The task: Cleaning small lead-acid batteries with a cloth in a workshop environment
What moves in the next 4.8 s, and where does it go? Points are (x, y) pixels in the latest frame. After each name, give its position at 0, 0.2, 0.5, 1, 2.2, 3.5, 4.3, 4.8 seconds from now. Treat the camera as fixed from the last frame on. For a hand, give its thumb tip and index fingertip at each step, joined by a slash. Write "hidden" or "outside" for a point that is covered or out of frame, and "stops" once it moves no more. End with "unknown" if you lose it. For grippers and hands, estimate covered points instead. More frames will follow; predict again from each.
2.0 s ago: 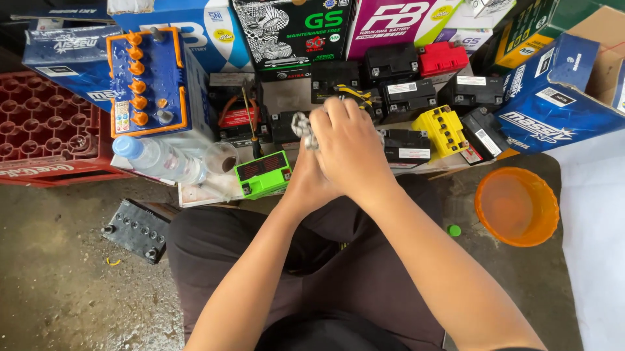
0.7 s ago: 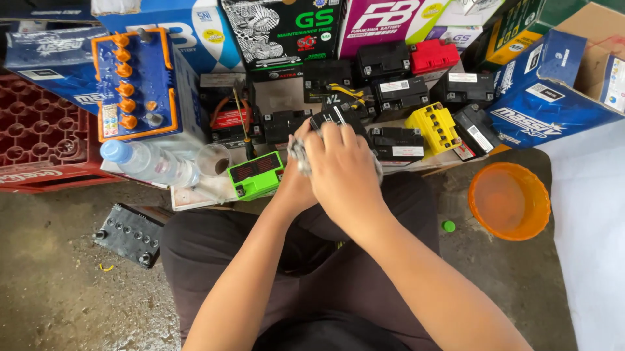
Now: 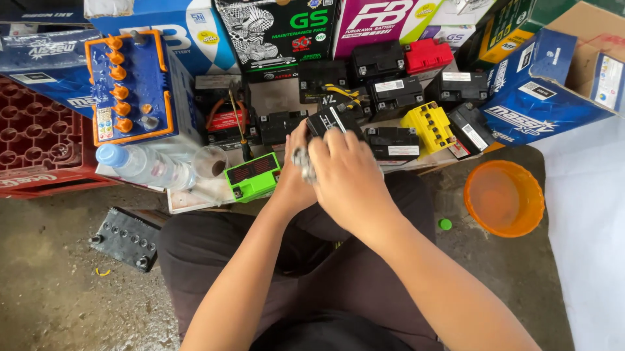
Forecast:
black Honbatt battery with yellow logo: (335, 135) (333, 144) (337, 146) (337, 143) (329, 150) (338, 133) (339, 134) (339, 138)
white checkered cloth: (311, 161) (343, 137) (342, 117) (339, 102) (308, 121) (307, 160) (312, 169) (297, 148)
left hand: (341, 178)/(312, 121) (347, 177)/(308, 117) (346, 182)/(311, 117) (346, 181)/(312, 116) (340, 181)/(306, 117) (319, 185)/(294, 138) (311, 191)/(288, 146) (334, 184)/(307, 128)
right hand: (322, 176)/(320, 158) (352, 155)/(342, 118) (350, 135)/(342, 109) (349, 116)/(345, 94) (317, 134)/(315, 106) (320, 172)/(312, 157) (326, 180)/(320, 160) (306, 159)/(302, 137)

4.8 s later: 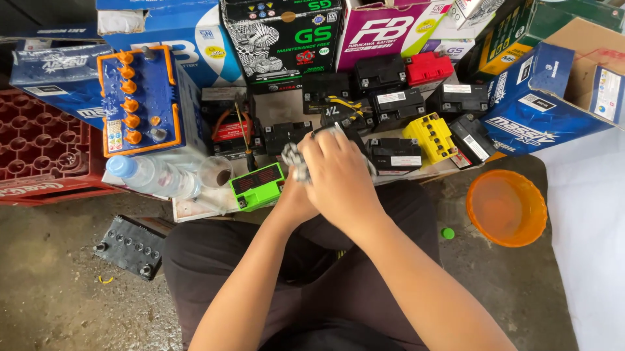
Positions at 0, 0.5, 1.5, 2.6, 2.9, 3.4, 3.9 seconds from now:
white checkered cloth: (301, 162) (295, 141) (318, 187) (296, 146) (314, 184) (307, 163) (300, 148)
left hand: (337, 195)/(310, 140) (348, 191)/(319, 133) (344, 192)/(316, 135) (342, 190)/(314, 133) (345, 193)/(317, 133) (344, 180)/(317, 132) (342, 189)/(316, 134)
right hand: (310, 172)/(306, 151) (304, 160)/(306, 134) (331, 193)/(322, 184) (313, 151)/(304, 139) (326, 189)/(318, 178) (322, 172)/(309, 159) (319, 156)/(308, 142)

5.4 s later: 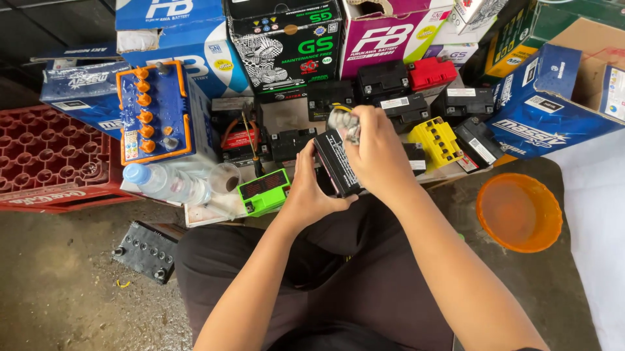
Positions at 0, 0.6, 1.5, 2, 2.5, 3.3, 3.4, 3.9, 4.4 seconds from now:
black Honbatt battery with yellow logo: (340, 164) (342, 164) (346, 165) (329, 167) (299, 215) (287, 261) (292, 260) (289, 267) (291, 249)
white checkered cloth: (344, 125) (359, 138) (384, 184) (376, 182) (319, 245) (293, 249) (322, 224) (294, 249) (274, 295)
left hand: (352, 201)/(319, 140) (353, 202)/(320, 141) (361, 210)/(323, 135) (336, 209)/(320, 147) (259, 218)/(294, 196) (256, 244)/(292, 227) (246, 239)/(273, 258) (257, 250)/(292, 231) (253, 259)/(289, 235)
right hand: (349, 136)/(354, 115) (366, 144)/(367, 126) (379, 170)/(375, 163) (365, 178)/(366, 167) (315, 265)/(313, 236) (295, 265)/(291, 236) (318, 229)/(323, 214) (295, 265)/(295, 235) (271, 322)/(264, 291)

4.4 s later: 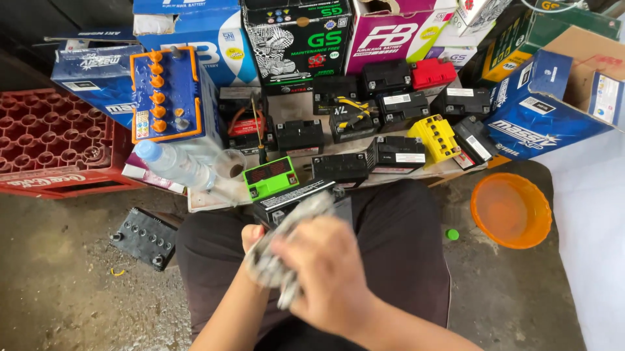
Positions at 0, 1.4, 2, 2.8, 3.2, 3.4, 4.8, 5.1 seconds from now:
black Honbatt battery with yellow logo: (296, 222) (286, 240) (286, 239) (291, 232) (291, 228) (286, 220) (288, 222) (291, 198)
white checkered cloth: (283, 249) (323, 231) (315, 219) (335, 195) (336, 191) (310, 252) (333, 215) (340, 224)
left hand: (260, 229)/(294, 209) (248, 253)/(277, 223) (245, 230)/(286, 206) (249, 229)/(288, 206) (248, 217)/(282, 200) (239, 212)/(268, 196) (242, 207)/(284, 188) (240, 195)/(285, 174)
right hand: (279, 276)/(276, 241) (315, 245)/(322, 219) (312, 232)/(317, 202) (332, 201)/(335, 187) (331, 208)/(335, 185) (305, 275)/(300, 249) (330, 235)/(328, 205) (323, 234)/(342, 218)

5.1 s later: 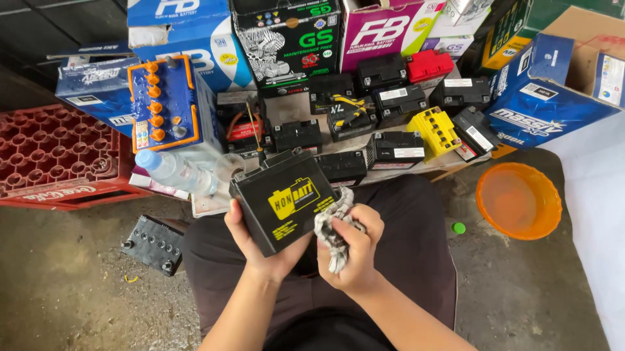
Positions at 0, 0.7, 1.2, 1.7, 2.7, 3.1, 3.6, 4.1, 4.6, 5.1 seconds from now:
black Honbatt battery with yellow logo: (284, 202) (298, 189) (299, 186) (297, 186) (293, 186) (294, 208) (297, 216) (298, 222) (303, 211) (305, 187)
white checkered cloth: (334, 226) (333, 217) (351, 199) (347, 192) (349, 211) (353, 198) (318, 225) (334, 200) (337, 205) (325, 216)
left hand: (233, 201)/(277, 178) (253, 183)/(302, 184) (244, 180)/(298, 171) (250, 180)/(298, 173) (242, 184)/(287, 163) (246, 198)/(293, 182) (270, 222)/(301, 206) (271, 228)/(304, 210) (273, 208)/(307, 212) (276, 183)/(311, 180)
right hand: (318, 237)/(335, 220) (329, 232)/(330, 217) (331, 213)/(349, 201) (339, 203)/(347, 194) (340, 202)/(343, 200) (348, 197)/(353, 174) (307, 242)/(305, 228) (327, 207)/(330, 200) (328, 206)/(332, 204) (318, 216)/(319, 217)

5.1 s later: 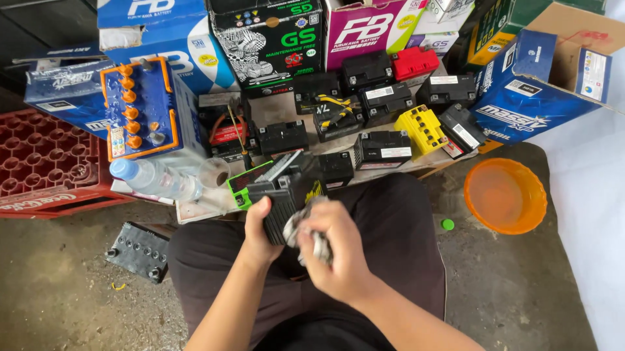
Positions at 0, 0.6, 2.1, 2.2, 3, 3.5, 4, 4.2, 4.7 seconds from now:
black Honbatt battery with yellow logo: (289, 195) (313, 167) (302, 215) (307, 222) (311, 207) (302, 160) (303, 156) (304, 158) (299, 160)
white checkered cloth: (307, 229) (371, 181) (360, 204) (319, 194) (315, 184) (384, 217) (393, 233) (390, 234) (329, 169)
left hand: (258, 193)/(295, 187) (334, 209)/(288, 142) (302, 266)/(273, 177) (311, 269)/(281, 180) (326, 243)/(294, 166) (321, 192)/(271, 134) (324, 184)/(273, 139) (326, 188)/(275, 142) (323, 193)/(262, 140)
right hand: (299, 229)/(300, 231) (354, 165)/(358, 158) (351, 219)/(338, 200) (315, 212)/(303, 187) (309, 189)/(306, 172) (376, 203)/(373, 190) (409, 208)/(403, 200) (406, 215)/(392, 208) (331, 188)/(343, 141)

